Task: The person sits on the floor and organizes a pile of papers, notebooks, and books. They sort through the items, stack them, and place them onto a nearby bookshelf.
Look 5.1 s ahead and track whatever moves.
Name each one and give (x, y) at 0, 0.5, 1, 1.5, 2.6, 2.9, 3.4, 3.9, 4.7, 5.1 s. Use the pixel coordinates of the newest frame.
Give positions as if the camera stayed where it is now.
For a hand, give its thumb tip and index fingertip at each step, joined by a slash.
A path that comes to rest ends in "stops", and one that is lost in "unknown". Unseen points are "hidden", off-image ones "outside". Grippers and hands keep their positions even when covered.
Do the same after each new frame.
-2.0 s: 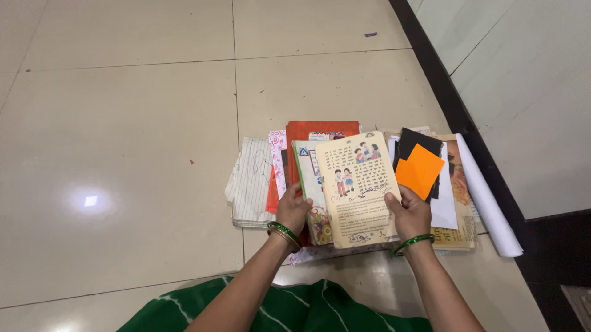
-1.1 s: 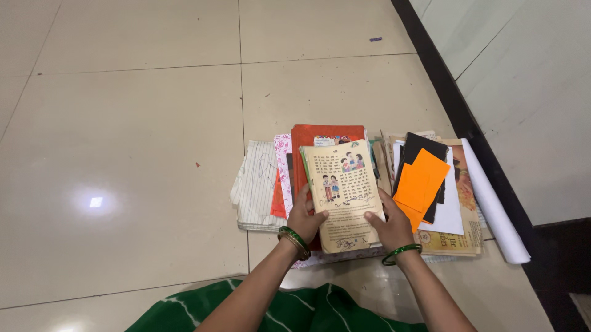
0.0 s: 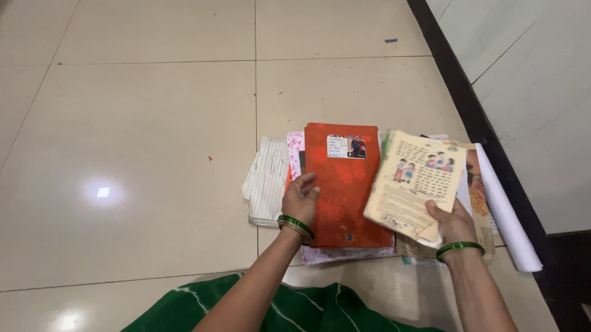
yellowed illustrated textbook: (418, 187) (369, 198) (346, 185) (367, 179) (370, 168) (370, 169) (370, 172) (369, 175) hidden hidden
white book with green spine: (386, 152) (335, 169) (317, 160) (331, 164) hidden hidden hidden hidden hidden hidden
large red notebook: (344, 186) (323, 183) (317, 178) (331, 178) (358, 159) (371, 163) (407, 158) (351, 159) (401, 146) (388, 148)
large red notebook: hidden hidden (304, 165) (316, 175) (341, 171) (357, 169) (391, 169) (339, 160) (380, 107) (370, 113)
brown checkered diary: (302, 163) (302, 163) (302, 163) (302, 163) (302, 163) (302, 163) (335, 194) (324, 190) (379, 175) (370, 169)
pink floral notebook: (295, 157) (295, 157) (295, 157) (295, 157) (295, 157) (295, 157) (295, 157) (295, 157) (332, 192) (331, 195)
left hand: (316, 190)/(311, 177) (320, 201)/(303, 192) (316, 186)/(313, 185) (333, 189)/(337, 191) (325, 180)/(336, 171) (319, 179)/(330, 179) (309, 183)/(299, 184) (313, 176)/(325, 179) (306, 179)/(301, 177) (309, 189)/(294, 194)
right hand: (428, 202)/(430, 191) (381, 211)/(386, 201) (346, 200)/(378, 169) (337, 213)/(372, 184) (330, 209)/(361, 176) (364, 195)/(372, 171) (401, 191)/(406, 180) (334, 198)/(355, 185) (384, 189)/(399, 173) (370, 194)/(391, 169)

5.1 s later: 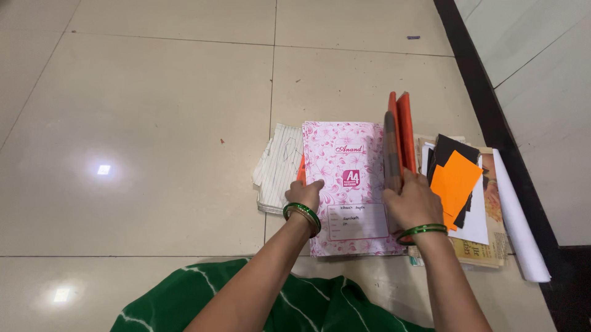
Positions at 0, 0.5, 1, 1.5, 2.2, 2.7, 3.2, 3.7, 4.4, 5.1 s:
yellowed illustrated textbook: hidden hidden hidden hidden hidden (402, 177) (389, 182) (377, 183) (362, 246) (362, 246)
white book with green spine: hidden hidden hidden hidden hidden hidden (364, 156) hidden hidden (386, 244)
large red notebook: (407, 148) (398, 150) (401, 151) (418, 147) (416, 144) (383, 157) (361, 161) (365, 129) (355, 258) (355, 258)
large red notebook: (394, 111) (387, 122) (392, 137) (404, 110) (403, 107) (365, 167) (341, 175) (341, 175) hidden hidden
brown checkered diary: (392, 166) (384, 164) (387, 165) (407, 165) (405, 163) (344, 175) (312, 169) stops
pink floral notebook: (349, 188) (350, 182) (371, 182) (385, 183) (383, 179) (331, 189) (304, 155) stops
orange notebooks with smiley label: (301, 171) (301, 171) (301, 171) (332, 179) (333, 162) (277, 128) (268, 116) (284, 118) (332, 140) (353, 191)
left hand: (323, 182)/(305, 186) (353, 197)/(338, 174) (371, 211)/(376, 179) (326, 183)/(316, 172) (318, 181)/(312, 162) (272, 157)/(256, 144) (267, 152)/(250, 140) (278, 154)/(264, 139) (310, 166)/(302, 145) (337, 202)/(311, 189)
right hand: (386, 191)/(408, 169) (380, 196)/(399, 177) (376, 191)/(403, 175) (396, 192)/(415, 176) (393, 189)/(412, 175) (343, 196)/(379, 181) (329, 212)/(361, 180) (342, 206)/(348, 185) (370, 202)/(368, 188) (408, 196)/(409, 188)

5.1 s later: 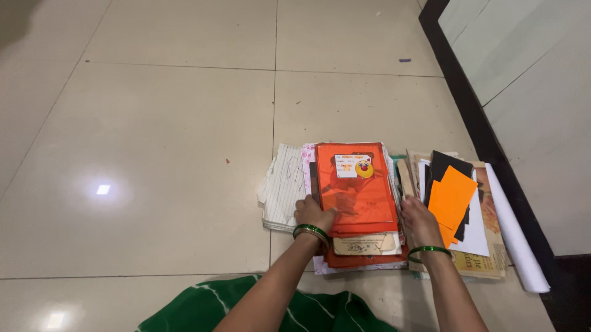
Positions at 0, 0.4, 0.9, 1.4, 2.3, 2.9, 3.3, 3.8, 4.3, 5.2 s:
orange notebooks with smiley label: (356, 189) (359, 189) (357, 187) (358, 191) (359, 188) (365, 194) (374, 191) (359, 197) (376, 179) (350, 212)
left hand: (337, 209)/(311, 196) (329, 199)/(304, 191) (338, 207)/(313, 188) (332, 197)/(317, 186) (337, 204)/(330, 189) (342, 202)/(326, 183) (329, 192)/(311, 177) (347, 208)/(337, 182) (339, 186)/(337, 165) (332, 210)/(313, 191)
right hand: (405, 203)/(406, 196) (375, 214)/(395, 193) (376, 214)/(396, 191) (377, 210)/(395, 196) (377, 205)/(390, 192) (383, 208)/(394, 196) (398, 202)/(411, 191) (378, 205)/(386, 190) (384, 194)/(392, 175) (374, 217)/(391, 190)

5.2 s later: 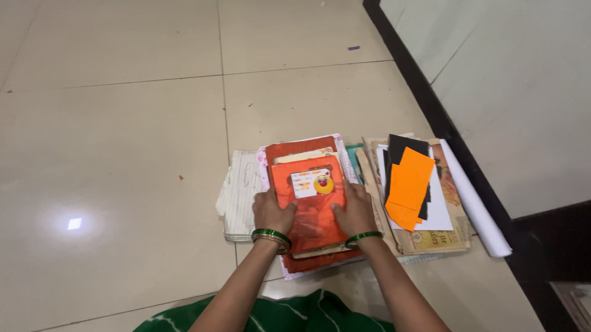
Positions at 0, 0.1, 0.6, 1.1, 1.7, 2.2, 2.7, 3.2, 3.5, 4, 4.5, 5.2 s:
orange and black craft papers: (409, 183) (409, 183) (401, 185) (389, 179) (397, 199) (418, 188) (386, 194) (412, 194) (404, 198) (392, 185) (392, 171) (320, 192)
white paper sheets: (438, 212) (438, 212) (438, 212) (438, 212) (438, 212) (390, 169) (427, 176) (454, 178) (444, 182) (440, 175) (452, 167) (371, 195)
left hand: (294, 205)/(274, 189) (295, 205)/(273, 185) (368, 202)/(361, 184) (398, 192)/(385, 171) (397, 194)/(380, 178) (379, 186)/(370, 174) (389, 207)/(371, 178) (382, 200)/(359, 179) (382, 199)/(356, 180) (391, 190)/(356, 173) (392, 175)/(362, 151) (326, 195)/(315, 180)
right hand: (334, 206)/(348, 177) (335, 210)/(349, 181) (404, 212)/(412, 194) (408, 197)/(425, 187) (408, 202)/(418, 196) (429, 196)/(438, 186) (404, 208)/(429, 195) (430, 204)/(451, 191) (422, 209)/(446, 199) (417, 196)/(419, 179) (424, 187)/(422, 165) (385, 201)/(392, 187)

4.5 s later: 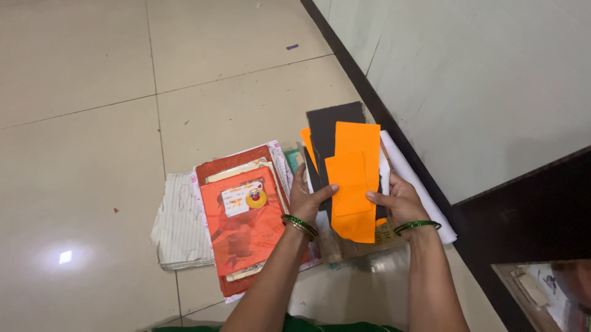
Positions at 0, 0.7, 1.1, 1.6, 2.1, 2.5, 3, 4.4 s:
orange and black craft papers: (349, 175) (278, 212) (266, 216) stops
white paper sheets: (384, 175) (306, 219) (302, 224) (304, 225) (304, 226) (304, 224) (302, 221) (303, 227)
folded newspapers with woman's portrait: (356, 247) (356, 247) (368, 225) (376, 235) (363, 227) (362, 225) (348, 207) (349, 213)
left hand: (335, 186)/(306, 163) (273, 217)/(261, 201) (259, 222)/(220, 198) (259, 221)/(214, 197) (255, 226)/(221, 199) (254, 224)/(222, 198) (253, 223)/(223, 196) (258, 225)/(225, 197)
right hand: (368, 196)/(366, 171) (342, 211)/(349, 193) (381, 219)/(399, 204) (378, 212)/(388, 197) (372, 207)/(375, 197) (369, 217)/(377, 199) (366, 200)/(376, 185) (370, 206)/(382, 179)

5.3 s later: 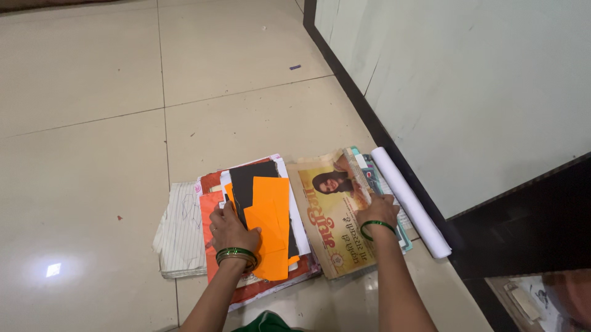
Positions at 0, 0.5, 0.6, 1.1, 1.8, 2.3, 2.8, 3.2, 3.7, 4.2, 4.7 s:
white paper sheets: (298, 226) (287, 231) (286, 238) (271, 258) (275, 273) outside stops
folded newspapers with woman's portrait: (337, 217) (330, 218) (324, 219) (327, 217) (343, 211) (386, 198) (403, 185) (381, 195) (383, 196) (435, 204) (551, 260)
left hand: (258, 230)/(226, 203) (257, 231)/(225, 203) (258, 231)/(225, 204) (256, 232)/(224, 204) (259, 231)/(227, 204) (266, 221)/(239, 197) (358, 203)/(355, 193) (347, 205)/(344, 184) (352, 214)/(353, 189) (380, 220)/(387, 194) (505, 272)/(507, 222)
right hand: (356, 214)/(369, 194) (356, 211)/(362, 194) (348, 214)/(350, 201) (343, 225)/(356, 204) (357, 221)/(369, 201) (398, 222)/(406, 212) (403, 220)/(413, 203) (387, 217)/(397, 216) (386, 223)/(396, 213) (449, 247)/(456, 224) outside

